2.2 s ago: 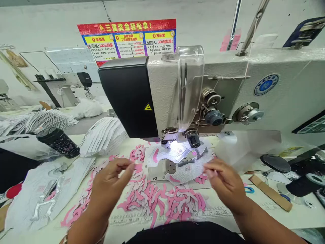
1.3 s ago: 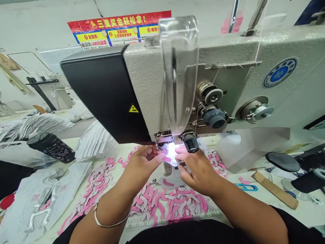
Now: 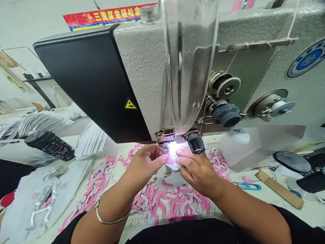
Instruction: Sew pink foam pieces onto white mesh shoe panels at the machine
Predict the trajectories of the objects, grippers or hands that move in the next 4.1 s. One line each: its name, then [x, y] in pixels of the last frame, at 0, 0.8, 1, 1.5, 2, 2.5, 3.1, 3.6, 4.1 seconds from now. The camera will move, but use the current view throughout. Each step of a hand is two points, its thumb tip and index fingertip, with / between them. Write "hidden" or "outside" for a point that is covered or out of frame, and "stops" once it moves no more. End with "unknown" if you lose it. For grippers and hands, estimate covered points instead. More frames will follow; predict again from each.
curved pink foam piece: [170, 161] [169, 160] [169, 160] [169, 159] [171, 154] stops
left hand: [168, 154]/[163, 159] [168, 154]/[163, 158] [170, 153]/[164, 158] [171, 151]/[164, 156] [172, 152]/[168, 150] [173, 153]/[173, 149] [171, 152]/[168, 150] stops
right hand: [183, 164]/[175, 160] [184, 163]/[172, 161] [184, 164]/[172, 161] [184, 163]/[172, 160] [187, 156]/[174, 156] [187, 156]/[175, 155] [186, 154]/[176, 154] stops

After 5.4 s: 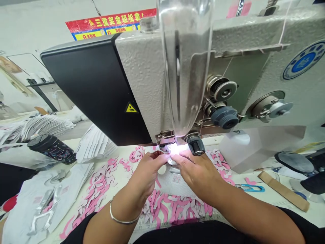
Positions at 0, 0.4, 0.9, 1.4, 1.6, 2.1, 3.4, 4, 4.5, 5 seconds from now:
white mesh shoe panel: [170, 173] [174, 173] [169, 174] [168, 175] [170, 176] [175, 167] [174, 156] [174, 156] [174, 156] [171, 164]
curved pink foam piece: hidden hidden hidden hidden hidden hidden hidden [160, 187] [163, 174] [168, 164]
left hand: [171, 155]/[171, 155] [173, 155]/[176, 152] [169, 155]/[168, 155] [163, 150]/[161, 153] [159, 166]/[157, 168] [162, 163]/[157, 168] [139, 164]/[137, 165] [150, 194]/[153, 187] [159, 169]/[156, 172] [167, 156]/[164, 160]
right hand: [183, 165]/[172, 157] [185, 163]/[175, 159] [181, 164]/[172, 156] [181, 162]/[173, 155] [179, 162]/[175, 158] [186, 148]/[184, 151] [199, 167]/[196, 168] [179, 199]/[181, 202] [177, 179]/[171, 176] [183, 166]/[176, 162]

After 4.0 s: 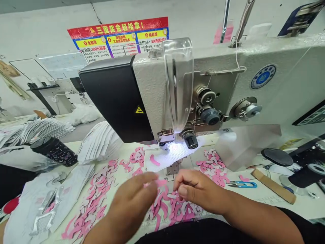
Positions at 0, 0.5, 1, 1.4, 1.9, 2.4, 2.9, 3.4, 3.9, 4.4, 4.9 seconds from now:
white mesh shoe panel: [172, 153] [172, 153] [171, 162] [170, 163] [169, 163] [170, 164] [169, 165] [171, 168] [171, 168] [169, 164] [170, 164]
curved pink foam piece: [160, 182] [164, 169] [167, 161] [171, 160] [169, 160] [170, 159] [171, 158] [173, 159] [173, 160] [172, 156] [172, 156]
left hand: [152, 189]/[154, 182] [160, 165]/[157, 168] [167, 154]/[164, 158] [169, 154]/[164, 158] [168, 154]/[165, 158] [169, 153]/[166, 155] [171, 154]/[170, 153] [171, 155]/[167, 158] [172, 155]/[168, 157] [170, 153]/[169, 152] [170, 153]/[168, 151]
right hand: [178, 190]/[179, 194] [175, 173]/[170, 171] [182, 164]/[175, 160] [182, 163]/[174, 161] [180, 164]/[173, 162] [181, 162]/[173, 160] [182, 157]/[174, 160] [185, 160]/[176, 158] [184, 160]/[175, 161] [185, 156]/[173, 157] [184, 157]/[173, 157]

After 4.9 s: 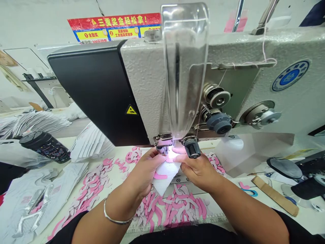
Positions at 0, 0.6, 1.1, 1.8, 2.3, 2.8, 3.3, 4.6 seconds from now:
white mesh shoe panel: [167, 169] [166, 168] [162, 165] [164, 157] [166, 157] [168, 155] [169, 153] [180, 180]
curved pink foam piece: [170, 160] [169, 158] hidden hidden hidden hidden hidden [198, 191]
left hand: [168, 157]/[166, 154] [167, 157]/[164, 159] [163, 154]/[156, 155] [156, 153]/[151, 156] [156, 149]/[154, 154] [156, 148]/[154, 154] [156, 148]/[153, 155] [152, 197]/[150, 192]
right hand: [183, 161]/[170, 161] [181, 160]/[175, 162] [179, 161]/[171, 161] [180, 170]/[170, 161] [180, 172]/[167, 158] [175, 172]/[167, 158] [177, 172]/[168, 161] [200, 167]/[205, 176]

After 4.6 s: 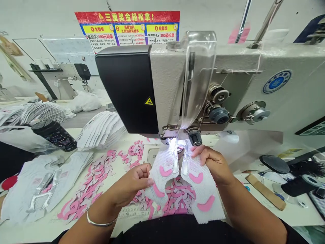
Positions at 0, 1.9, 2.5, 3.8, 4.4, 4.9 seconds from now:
white mesh shoe panel: [180, 169] [184, 165] [185, 164] [166, 167] [168, 168] [166, 170]
curved pink foam piece: [166, 172] [174, 172] [173, 174] [166, 173] [165, 175] [165, 177]
left hand: [155, 182]/[153, 179] [103, 182]/[99, 179] [104, 175]/[104, 180] [168, 148]/[163, 151] [169, 149]/[164, 152] [168, 151]/[165, 154]
right hand: [198, 160]/[203, 167] [198, 161]/[198, 158] [196, 162]/[195, 158] [181, 157]/[174, 154] [180, 160]/[173, 156] [180, 161]/[172, 157]

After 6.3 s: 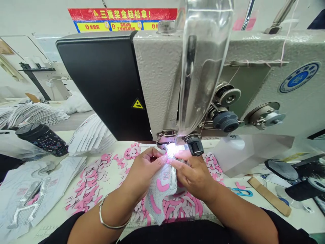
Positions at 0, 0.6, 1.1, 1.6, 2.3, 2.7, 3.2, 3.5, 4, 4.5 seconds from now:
white mesh shoe panel: [165, 180] [162, 180] [160, 180] [162, 179] [164, 176] [167, 177] [160, 172] [155, 167] [158, 167] [160, 167]
curved pink foam piece: [162, 188] [161, 187] [160, 185] [161, 185] [160, 177] [162, 177] [149, 164] [147, 154] [146, 150] hidden
curved pink foam piece: hidden hidden hidden hidden [183, 184] [185, 183] [162, 186] [152, 180] [153, 177] hidden
curved pink foam piece: [169, 161] [169, 160] [169, 158] [169, 158] [169, 154] hidden hidden hidden hidden hidden
left hand: [168, 156]/[162, 160] [169, 154]/[164, 157] [168, 154]/[167, 154] [170, 154]/[169, 152] [167, 155]/[166, 157] [164, 176]/[170, 168] [146, 162]/[148, 157] [129, 151]/[131, 152] [155, 156]/[154, 159] [156, 148]/[156, 151]
right hand: [179, 166]/[169, 161] [178, 164]/[169, 160] [178, 164]/[170, 159] [178, 163]/[170, 159] [177, 159]/[169, 156] [177, 160]/[169, 154] [172, 164]/[169, 155] [174, 165]/[168, 155] [175, 162]/[169, 155] [171, 167]/[169, 155]

